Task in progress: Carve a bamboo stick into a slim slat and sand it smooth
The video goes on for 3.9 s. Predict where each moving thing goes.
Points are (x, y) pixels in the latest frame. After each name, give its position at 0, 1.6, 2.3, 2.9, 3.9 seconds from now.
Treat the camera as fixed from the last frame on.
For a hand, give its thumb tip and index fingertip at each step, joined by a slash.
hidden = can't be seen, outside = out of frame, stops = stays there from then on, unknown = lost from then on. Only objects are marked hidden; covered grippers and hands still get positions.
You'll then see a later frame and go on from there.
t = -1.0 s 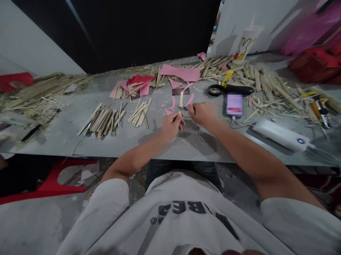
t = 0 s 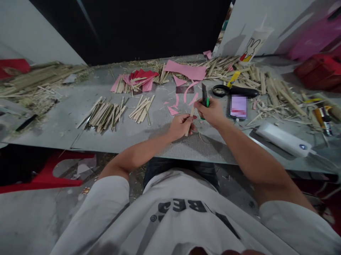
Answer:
flat bamboo stick: (190, 120) (187, 112) (193, 114) (189, 113) (193, 113)
green-handled utility knife: (205, 100) (195, 106) (199, 106) (203, 105) (211, 98)
left hand: (193, 117)/(196, 119) (186, 115)/(188, 121) (191, 121)/(194, 125) (190, 116)/(192, 120) (193, 118)/(194, 124)

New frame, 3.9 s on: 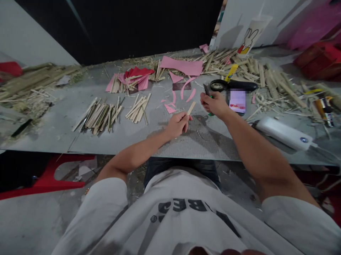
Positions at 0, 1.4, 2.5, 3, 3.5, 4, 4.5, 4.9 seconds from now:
flat bamboo stick: (190, 110) (184, 94) (187, 94) (185, 101) (190, 108) (187, 96) (186, 97) (184, 98)
green-handled utility knife: (208, 94) (196, 107) (188, 110) (199, 96) (201, 97) (194, 104) (185, 111) (187, 107)
left hand: (190, 116)/(191, 122) (183, 110)/(186, 111) (183, 112)/(184, 119) (182, 112)/(182, 119) (187, 117)/(190, 119) (183, 109)/(187, 116) (183, 111)/(183, 120) (181, 110)/(183, 119)
right hand: (196, 94)/(204, 103) (187, 108)/(198, 112) (190, 106)/(192, 114) (202, 94)/(203, 102) (189, 95)/(192, 105) (192, 101)/(195, 111) (188, 106)/(191, 113) (189, 102)/(191, 109)

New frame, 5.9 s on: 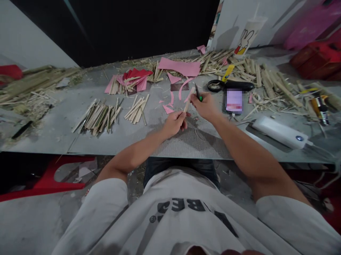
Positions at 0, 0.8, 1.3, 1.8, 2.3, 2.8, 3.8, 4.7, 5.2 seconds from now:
flat bamboo stick: (188, 103) (182, 99) (182, 100) (182, 103) (192, 107) (187, 112) (181, 107) (184, 109) (185, 112)
green-handled utility knife: (198, 98) (185, 111) (185, 111) (186, 110) (203, 95) (200, 96) (185, 112) (205, 95) (200, 98)
left hand: (186, 112)/(189, 117) (180, 112)/(182, 118) (180, 112)/(181, 119) (181, 113)/(183, 120) (189, 121)/(192, 126) (188, 118)/(192, 121) (183, 115)/(183, 120) (186, 115)/(185, 121) (187, 115)/(188, 120)

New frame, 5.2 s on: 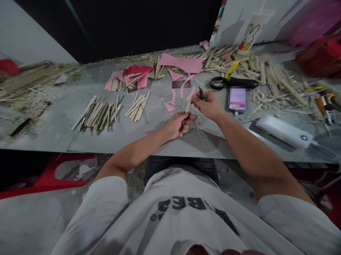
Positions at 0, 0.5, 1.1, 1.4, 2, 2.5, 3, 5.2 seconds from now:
flat bamboo stick: (187, 110) (183, 108) (187, 110) (187, 114) (181, 116) (178, 121) (183, 122) (181, 119)
green-handled utility knife: (202, 96) (187, 110) (207, 93) (202, 96) (188, 109) (187, 105) (202, 98) hidden
left hand: (189, 113)/(190, 118) (185, 113)/(186, 118) (189, 116)/(189, 122) (190, 115)/(190, 121) (185, 111)/(186, 116) (185, 116)/(184, 121) (188, 115)/(191, 120) (184, 122)/(191, 116)
right hand: (189, 94)/(196, 105) (188, 111)/(190, 113) (207, 95)/(208, 98) (192, 96)/(198, 103) (188, 112)/(192, 114) (190, 106)/(193, 108) (197, 98)/(198, 103) (215, 79)/(222, 73)

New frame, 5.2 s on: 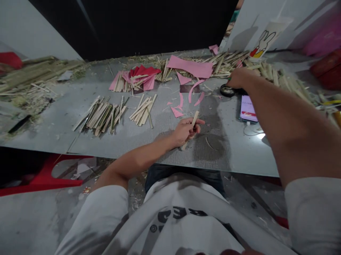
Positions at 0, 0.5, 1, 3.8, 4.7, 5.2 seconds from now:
flat bamboo stick: (191, 127) (191, 127) (190, 127) (198, 106) (199, 107) (200, 103)
green-handled utility knife: hidden hidden hidden (221, 94) (209, 102) (201, 111)
left hand: (195, 131)/(203, 125) (195, 130)/(202, 125) (193, 131)/(201, 124) (193, 115)/(196, 115) (194, 117)/(195, 119) (194, 117)/(194, 119)
right hand: (227, 85)/(235, 80) (224, 85)/(231, 81) (227, 85)/(233, 80) (217, 91)/(209, 97) (207, 106)/(206, 107) (202, 111)/(202, 112)

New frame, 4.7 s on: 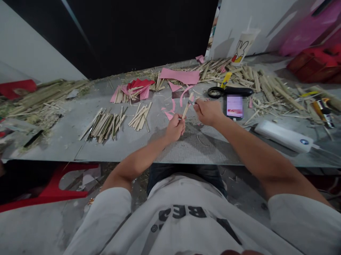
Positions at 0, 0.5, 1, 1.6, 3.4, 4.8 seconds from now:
flat bamboo stick: (186, 109) (187, 105) (189, 109) (192, 111) (204, 99) (192, 130)
green-handled utility knife: (195, 104) (190, 112) (207, 98) (216, 94) (220, 95) (198, 139)
dark brown sandpaper piece: (180, 94) (180, 94) (180, 94) (180, 94) (180, 91) (157, 102)
left hand: (184, 118)/(184, 120) (183, 118)/(183, 119) (187, 119)/(187, 121) (185, 117)/(186, 117) (177, 94)/(177, 88) (154, 108)/(153, 109)
right hand: (193, 108)/(195, 108) (190, 112)/(191, 114) (194, 96)/(196, 101) (199, 94)/(205, 99) (211, 101)/(211, 100) (204, 139)/(200, 139)

